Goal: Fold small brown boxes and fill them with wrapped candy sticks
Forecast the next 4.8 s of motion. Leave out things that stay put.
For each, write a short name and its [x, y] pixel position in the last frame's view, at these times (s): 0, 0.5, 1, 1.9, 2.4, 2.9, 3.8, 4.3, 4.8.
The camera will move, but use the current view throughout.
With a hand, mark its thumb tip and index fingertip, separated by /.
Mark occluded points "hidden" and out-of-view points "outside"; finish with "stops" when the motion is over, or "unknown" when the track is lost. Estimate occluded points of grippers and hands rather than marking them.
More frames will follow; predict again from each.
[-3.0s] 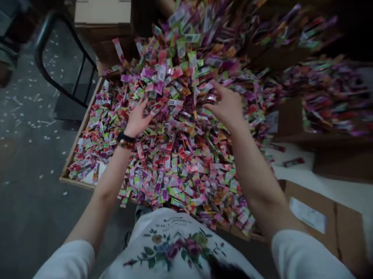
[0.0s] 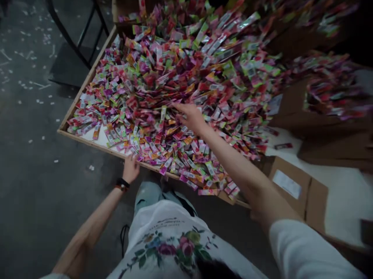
small brown cardboard box with white label: hidden [218, 177] [218, 177] [218, 175] [262, 176] [272, 196] [185, 177] [168, 165] [160, 164]
pile of wrapped candy sticks: [175, 93] [174, 96] [183, 92] [209, 91] [190, 95] stops
left hand: [139, 162]/[142, 154] [187, 167]/[195, 164] [169, 130]/[178, 131] [191, 118]/[195, 122] [201, 162]/[204, 162] [202, 176]/[202, 169] [144, 184]/[156, 175] [145, 162]/[149, 148] unknown
right hand: [177, 118]/[171, 107] [201, 166]/[216, 161] [202, 141]/[207, 126] [226, 190]/[240, 196] unknown

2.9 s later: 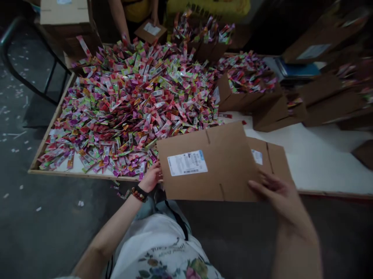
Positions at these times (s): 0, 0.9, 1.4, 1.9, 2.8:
small brown cardboard box with white label: [207, 164] [132, 169] [128, 167] [117, 167] [131, 169]
left hand: [163, 168]/[164, 163] [103, 189]/[113, 177] [106, 170]/[110, 157] unknown
right hand: [243, 179]/[249, 166] [158, 163]/[174, 145] [147, 168]/[146, 159] [129, 178]/[125, 154] [138, 183]/[126, 165]

